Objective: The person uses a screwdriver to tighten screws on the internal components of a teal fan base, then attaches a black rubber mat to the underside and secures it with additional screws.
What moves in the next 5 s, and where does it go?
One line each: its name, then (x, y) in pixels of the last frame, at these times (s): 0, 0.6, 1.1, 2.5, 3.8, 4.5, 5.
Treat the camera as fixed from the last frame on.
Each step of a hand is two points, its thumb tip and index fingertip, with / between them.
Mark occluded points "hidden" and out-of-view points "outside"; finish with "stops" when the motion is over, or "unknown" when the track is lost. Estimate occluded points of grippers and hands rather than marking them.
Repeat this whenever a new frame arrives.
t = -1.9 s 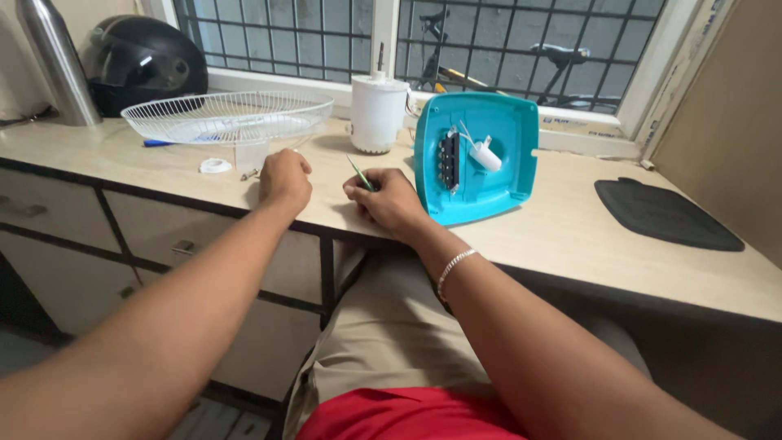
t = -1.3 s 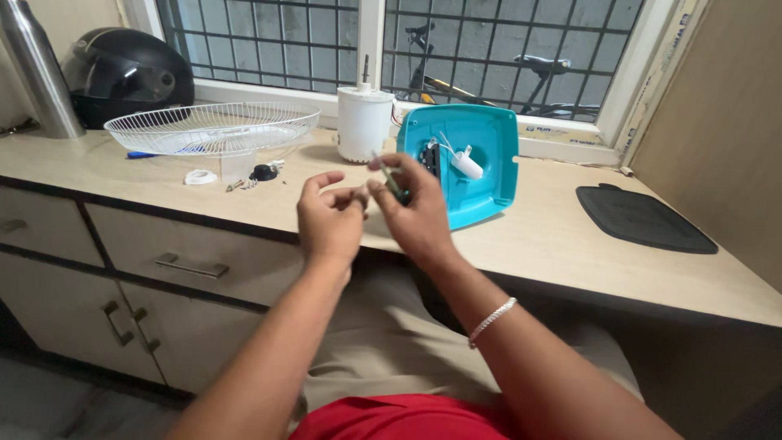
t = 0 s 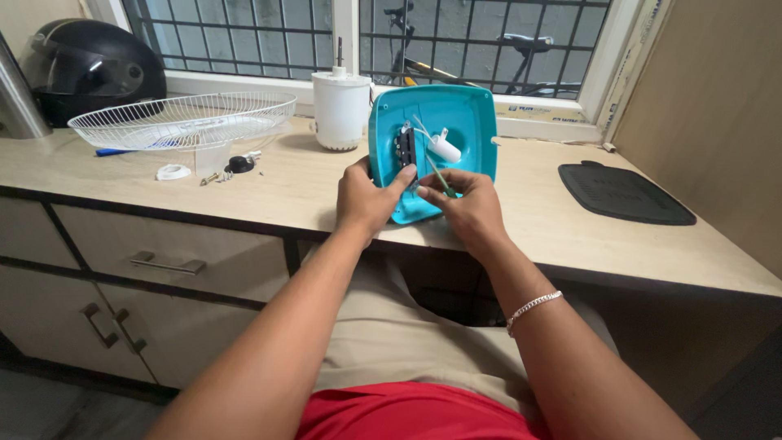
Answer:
green-handled screwdriver: (444, 182) (444, 187) (436, 190) (463, 175) (451, 206) stops
right hand: (419, 192)/(422, 187) (416, 202)/(421, 193) (414, 200)/(422, 194) (458, 170)/(463, 159) (432, 198)/(431, 202) (429, 200)/(429, 202) (426, 196)/(432, 196)

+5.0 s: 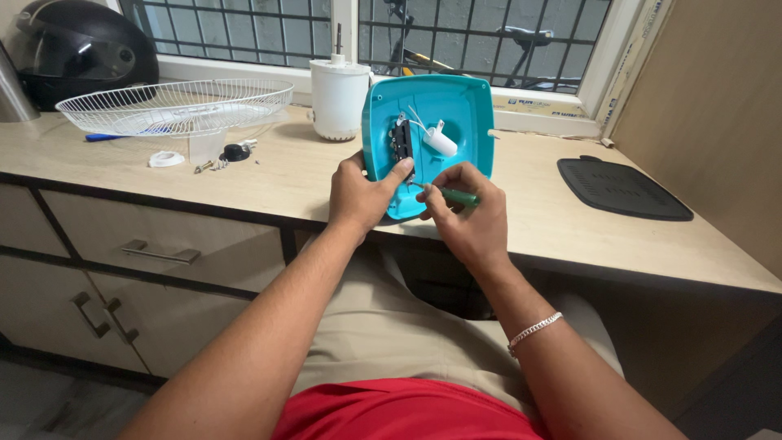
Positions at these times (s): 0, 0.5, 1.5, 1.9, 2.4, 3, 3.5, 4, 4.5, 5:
green-handled screwdriver: (448, 193) (454, 190) (452, 180) (453, 175) (455, 176) (454, 174) (453, 175) stops
right hand: (427, 186)/(433, 186) (427, 183)/(440, 169) (442, 173)/(459, 159) (438, 166)/(447, 163) (425, 170)/(445, 180) (424, 165)/(441, 182) (430, 168)/(446, 167) (426, 178)/(442, 173) stops

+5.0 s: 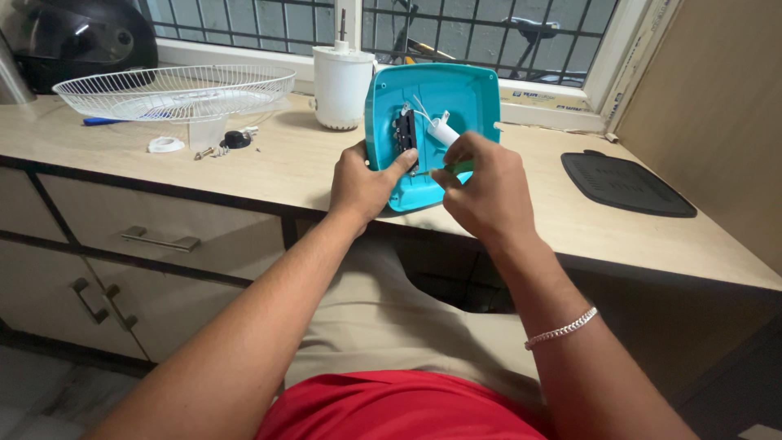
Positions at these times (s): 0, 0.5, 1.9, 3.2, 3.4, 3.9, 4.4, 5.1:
right hand: (431, 169)/(449, 158) (438, 170)/(457, 149) (431, 173)/(451, 164) (437, 166)/(450, 174) (428, 180)/(448, 166) (435, 166)/(444, 188) (441, 174)/(454, 165) (440, 157)/(451, 190)

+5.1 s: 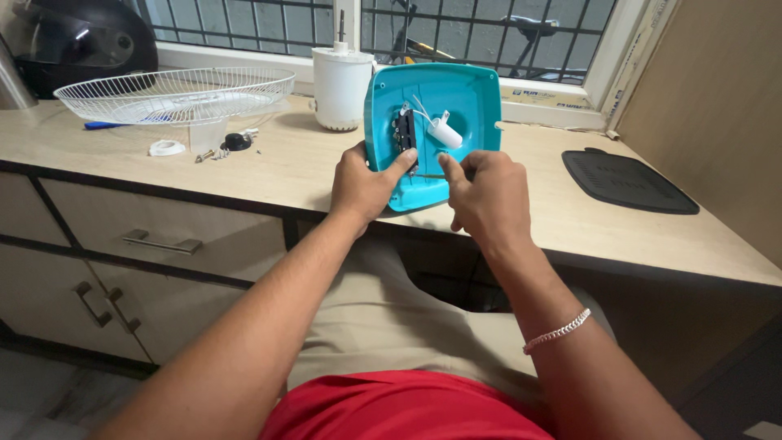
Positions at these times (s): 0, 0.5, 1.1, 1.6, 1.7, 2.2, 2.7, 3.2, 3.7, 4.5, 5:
green-handled screwdriver: (462, 176) (454, 174) (453, 176) (472, 179) (476, 174) (494, 155) (492, 160) (491, 160) (489, 160) (483, 147) (468, 152)
left hand: (414, 154)/(402, 155) (413, 155)/(401, 156) (413, 156)/(400, 161) (415, 153)/(400, 153) (420, 149)/(402, 159) (344, 120)/(386, 164) (318, 142)/(326, 147) (273, 152)/(253, 152) (262, 153)/(253, 147) (352, 159)/(359, 162) (419, 137)/(415, 149)
right hand: (438, 157)/(450, 190) (437, 176)/(438, 164) (433, 160)/(442, 164) (448, 166)/(456, 173) (462, 159)/(471, 177) (490, 143)/(486, 193) (479, 146)/(484, 181) (477, 148)/(486, 181) (475, 149)/(480, 180) (469, 141)/(466, 153) (424, 150)/(416, 148)

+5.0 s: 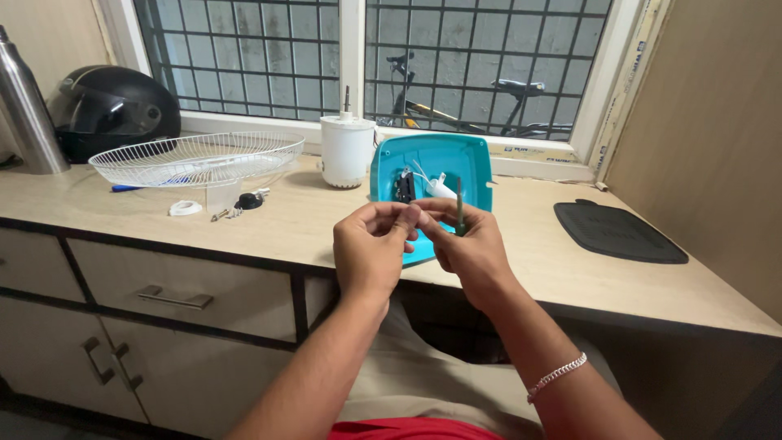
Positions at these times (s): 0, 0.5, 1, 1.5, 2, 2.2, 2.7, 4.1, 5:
teal fan base: (431, 197) (431, 197) (434, 200) (443, 214) (454, 216) (456, 217) (459, 216) (451, 203) (454, 203)
green-handled screwdriver: (459, 216) (466, 209) (466, 200) (459, 187) (456, 184) (457, 185) (449, 179) (467, 188) (458, 161)
small metal screw: (413, 208) (410, 214) (424, 206) (412, 190) (416, 189) (417, 189) (420, 188) (415, 180) (416, 179)
left hand: (415, 205)/(413, 214) (414, 189)/(365, 186) (427, 208)/(374, 133) (425, 225)/(387, 179) (426, 228)/(398, 196) (429, 228)/(399, 194) (432, 228)/(402, 193) (429, 217)/(411, 213) (429, 218)/(414, 218)
right hand: (420, 215)/(414, 213) (433, 204)/(420, 216) (429, 198)/(427, 204) (417, 189)/(422, 187) (421, 185)/(426, 180) (422, 185)/(428, 180) (429, 180)/(432, 175) (481, 179)/(461, 159) (440, 171)/(467, 134)

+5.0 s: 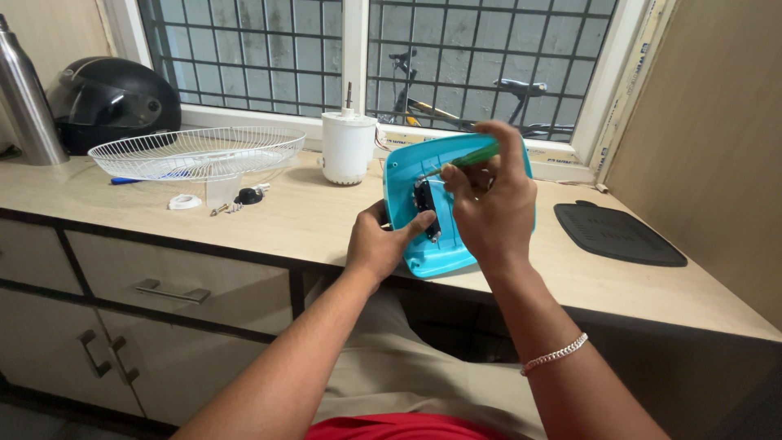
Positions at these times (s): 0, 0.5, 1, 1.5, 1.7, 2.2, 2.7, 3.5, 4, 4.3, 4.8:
green-handled screwdriver: (466, 160) (457, 159) (455, 160) (456, 159) (456, 158) (458, 158) (452, 154) (448, 158) (446, 154) (453, 162) (453, 163)
right hand: (446, 169)/(475, 133) (446, 168)/(458, 122) (445, 166)/(456, 119) (448, 165)/(459, 119) (446, 164)/(460, 114) (446, 164)/(461, 122) (449, 154)/(446, 115) (440, 146)/(448, 136) (436, 147)/(449, 134) (442, 153)/(459, 133) (446, 153)/(456, 136)

